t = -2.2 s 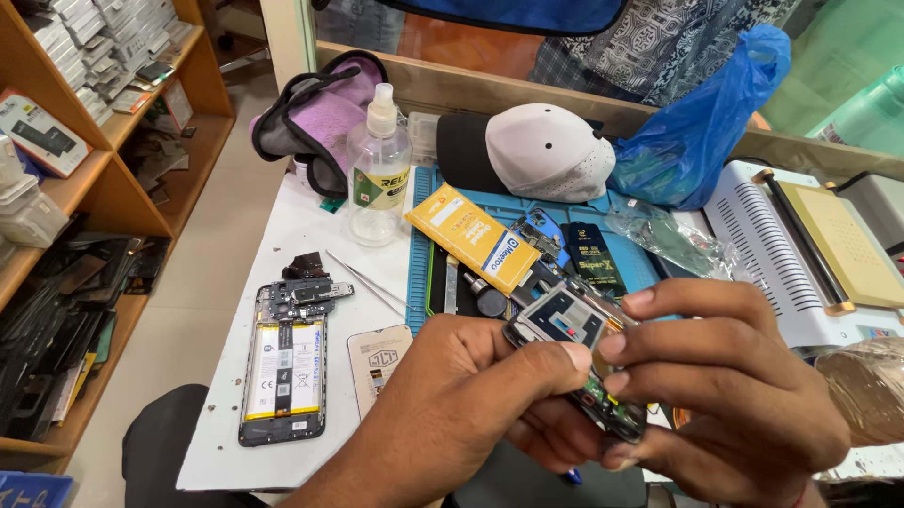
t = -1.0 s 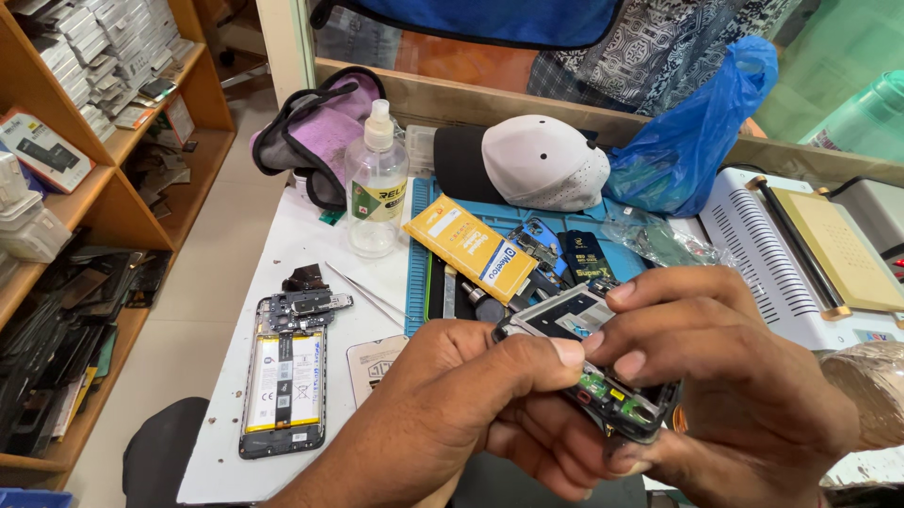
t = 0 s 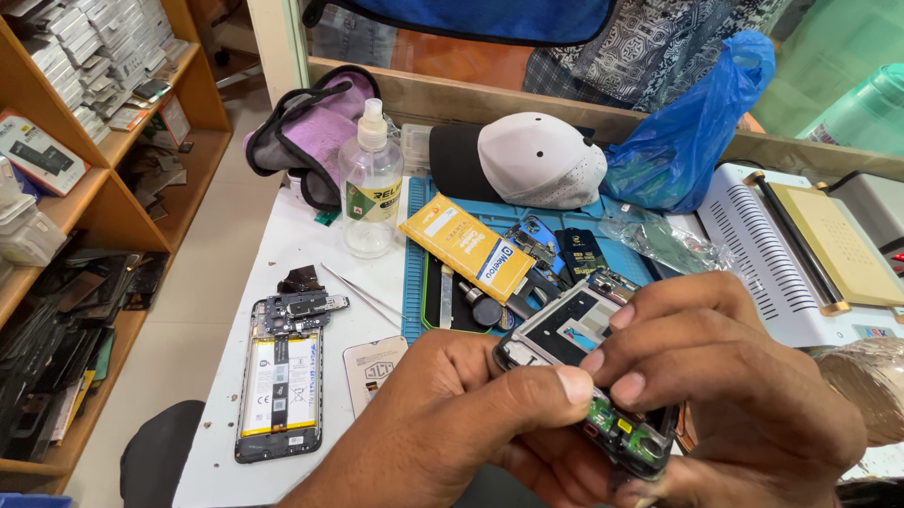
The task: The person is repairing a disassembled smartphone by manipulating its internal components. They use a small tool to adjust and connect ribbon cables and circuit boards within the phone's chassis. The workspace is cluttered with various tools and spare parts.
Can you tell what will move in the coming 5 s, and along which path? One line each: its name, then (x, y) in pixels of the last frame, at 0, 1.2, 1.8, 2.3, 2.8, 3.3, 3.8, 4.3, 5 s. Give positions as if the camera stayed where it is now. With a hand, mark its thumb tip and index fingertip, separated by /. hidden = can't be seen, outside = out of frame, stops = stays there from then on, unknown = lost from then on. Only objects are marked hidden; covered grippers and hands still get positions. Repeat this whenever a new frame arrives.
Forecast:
open smartphone chassis with orange ribbon cable: (596, 363) (600, 362) (601, 362) (602, 361) (605, 361) (603, 360) (599, 369) (544, 264) (478, 314)
left hand: (565, 388)/(581, 457) (577, 384)/(603, 440) (581, 385)/(605, 443) (577, 385)/(603, 441) (583, 383)/(607, 439) (576, 387)/(604, 438) (558, 395)/(590, 444) (534, 383)/(553, 366) (524, 384)/(527, 374)
right hand: (621, 488)/(635, 375) (622, 477)/(650, 383) (631, 491)/(636, 403) (633, 491)/(643, 396) (640, 496)/(646, 404) (658, 496)/(642, 407) (613, 484)/(628, 404) (660, 393)/(639, 346) (552, 413)/(543, 393)

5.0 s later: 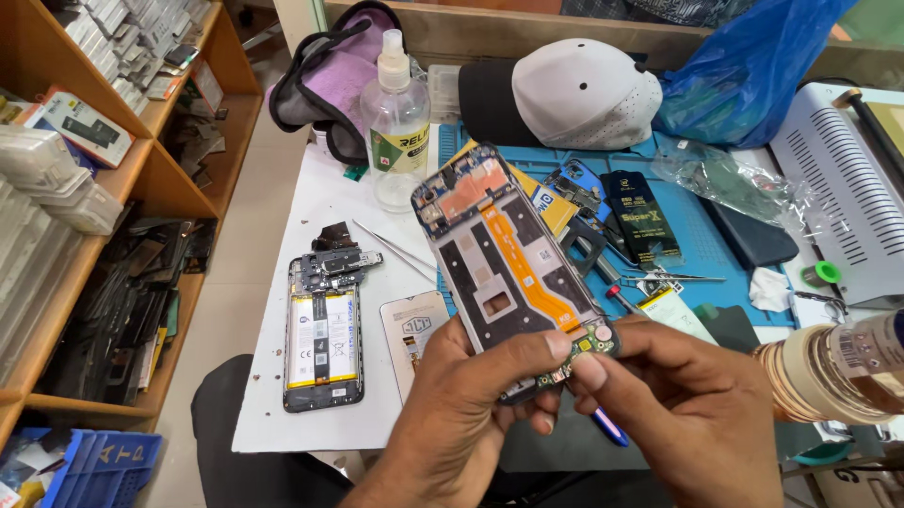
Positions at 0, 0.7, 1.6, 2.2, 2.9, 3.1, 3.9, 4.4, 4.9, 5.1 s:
open smartphone chassis with orange ribbon cable: (508, 271) (475, 244) (473, 241) (486, 244) (495, 235) (492, 231) (506, 286) (529, 292) (545, 265) (580, 267)
left hand: (558, 342)/(563, 331) (574, 346)/(574, 344) (564, 348)/(537, 296) (572, 358)/(547, 315) (578, 377)/(558, 318) (581, 375)/(558, 313) (534, 343)/(543, 321) (561, 368)/(570, 341) (521, 359)/(547, 342) (522, 378)/(539, 416)
right hand: (591, 370)/(582, 351) (591, 373)/(574, 352) (597, 367)/(553, 361) (596, 362)/(568, 369) (604, 369)/(583, 366) (603, 367)/(583, 364) (607, 358)/(579, 369) (618, 374)/(627, 340) (564, 413)/(570, 362) (574, 389)/(575, 354)

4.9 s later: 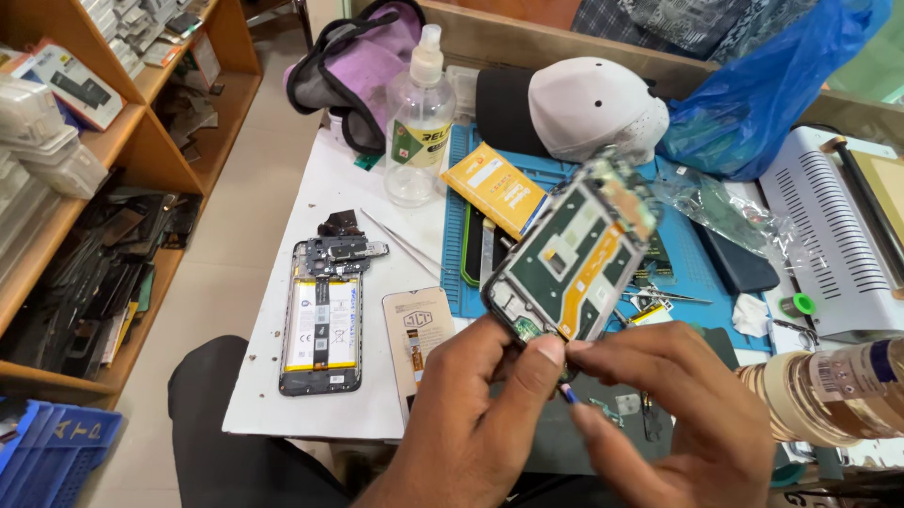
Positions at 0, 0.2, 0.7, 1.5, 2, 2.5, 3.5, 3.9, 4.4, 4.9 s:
open smartphone chassis with orange ribbon cable: (576, 258) (610, 263) (586, 280) (591, 291) (575, 281) (577, 268) (647, 295) (669, 286) stops
left hand: (551, 344)/(571, 332) (551, 363)/(557, 402) (549, 376)/(552, 418) (552, 369)/(575, 411) (543, 350)/(571, 400) (555, 353)/(574, 378) (546, 362)/(576, 385) (556, 377)/(578, 359) (555, 382)/(578, 348) (559, 378)/(575, 352)
right hand: (580, 402)/(593, 353) (591, 380)/(596, 347) (578, 391)/(584, 351) (584, 379)/(592, 366) (566, 382)/(574, 351) (580, 421)/(576, 373) (621, 349)/(611, 324) (619, 345)/(611, 336) (616, 349)/(609, 340) (618, 341)/(611, 338)

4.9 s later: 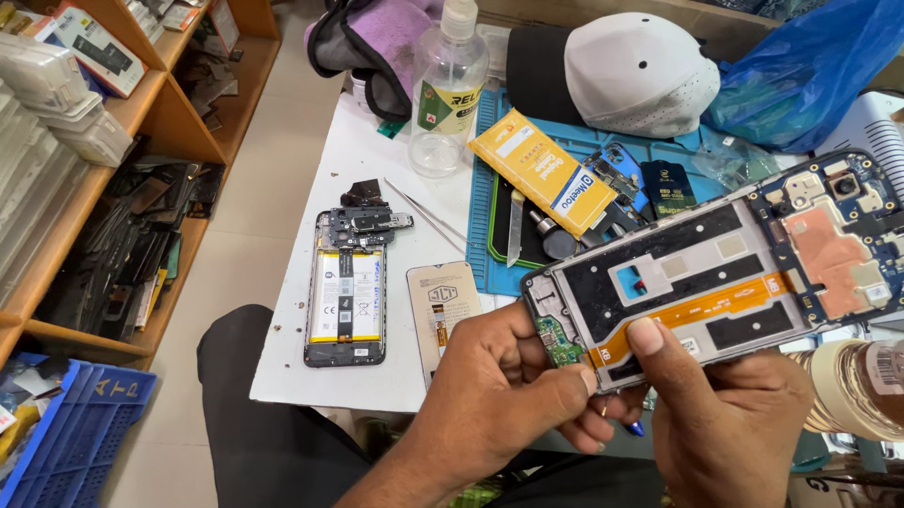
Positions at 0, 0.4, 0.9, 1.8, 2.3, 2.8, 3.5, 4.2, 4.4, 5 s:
open smartphone chassis with orange ribbon cable: (718, 274) (711, 287) (717, 320) (743, 376) (602, 309) (596, 284) (597, 280) (606, 280) (610, 279) (596, 275)
left hand: (585, 371)/(602, 343) (580, 386)/(598, 354) (600, 417)/(602, 390) (638, 418)/(619, 396) (576, 408)/(581, 411) (577, 396)/(585, 394) (584, 415)/(588, 391) (584, 413)/(595, 392) (587, 416)/(595, 387) (585, 415)/(586, 393)
right hand: (648, 333)/(640, 329) (643, 340)/(639, 328) (670, 362)/(674, 351) (733, 423)/(708, 386) (617, 350)/(588, 340) (632, 404)/(602, 386) (619, 403)/(609, 373) (649, 410)/(627, 375) (642, 417)/(633, 376) (626, 408)/(646, 344)

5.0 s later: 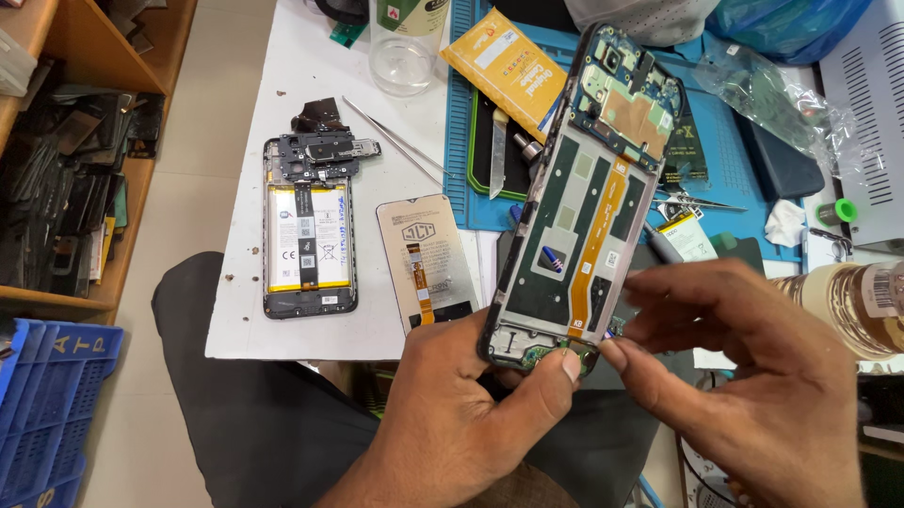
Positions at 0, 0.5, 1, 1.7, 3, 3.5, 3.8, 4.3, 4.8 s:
open smartphone chassis with orange ribbon cable: (586, 209) (593, 204) (618, 209) (633, 197) (666, 209) (634, 207) (607, 202) (578, 213) (572, 206)
left hand: (571, 366)/(573, 341) (569, 369)/(563, 353) (583, 384)/(597, 365) (572, 359)/(566, 310) (543, 350)/(482, 256) (550, 351)/(492, 257) (562, 348)/(488, 253) (537, 312)/(513, 269) (528, 345)/(525, 298)
right hand: (615, 353)/(639, 284) (613, 361)/(683, 174) (615, 356)/(721, 164) (611, 354)/(755, 168) (593, 350)/(796, 268) (588, 351)/(761, 225) (586, 345)/(726, 207) (561, 353)/(620, 230) (562, 337)/(568, 265)

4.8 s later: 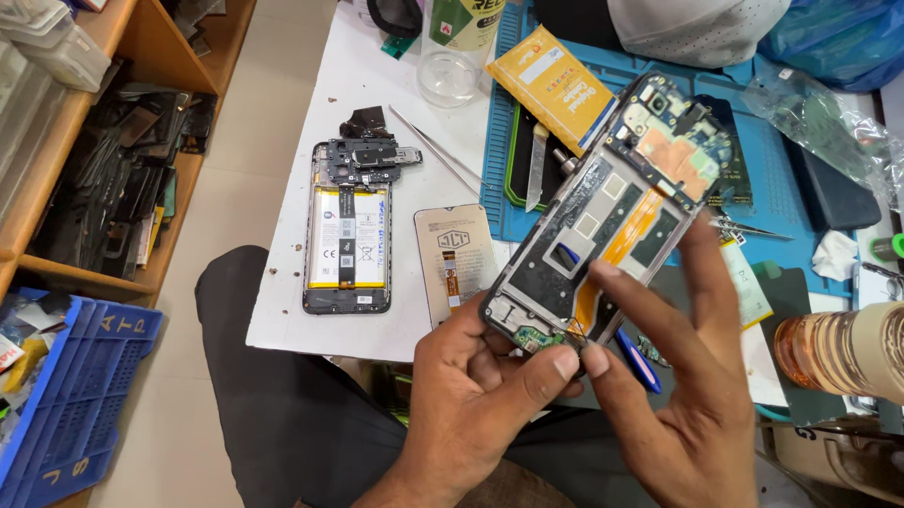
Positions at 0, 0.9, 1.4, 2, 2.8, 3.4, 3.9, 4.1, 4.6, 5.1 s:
open smartphone chassis with orange ribbon cable: (610, 222) (592, 239) (617, 240) (625, 241) (622, 246) (619, 298) (631, 306) (635, 305) (638, 306) (630, 282)
left hand: (559, 355)/(557, 309) (548, 342)/(563, 322) (547, 337)/(579, 322) (560, 344)/(585, 321) (558, 342)/(583, 319) (562, 324)/(587, 343) (568, 324)/(594, 337) (568, 322)/(591, 337) (567, 321)/(597, 331) (563, 322)/(589, 337)
right hand: (593, 350)/(604, 280) (565, 353)/(569, 327) (663, 333)/(716, 260) (627, 357)/(638, 322) (635, 359)/(640, 319) (620, 379)/(617, 342) (620, 381)/(621, 350) (620, 374)/(621, 344) (627, 376)/(638, 346) (612, 379)/(617, 339)

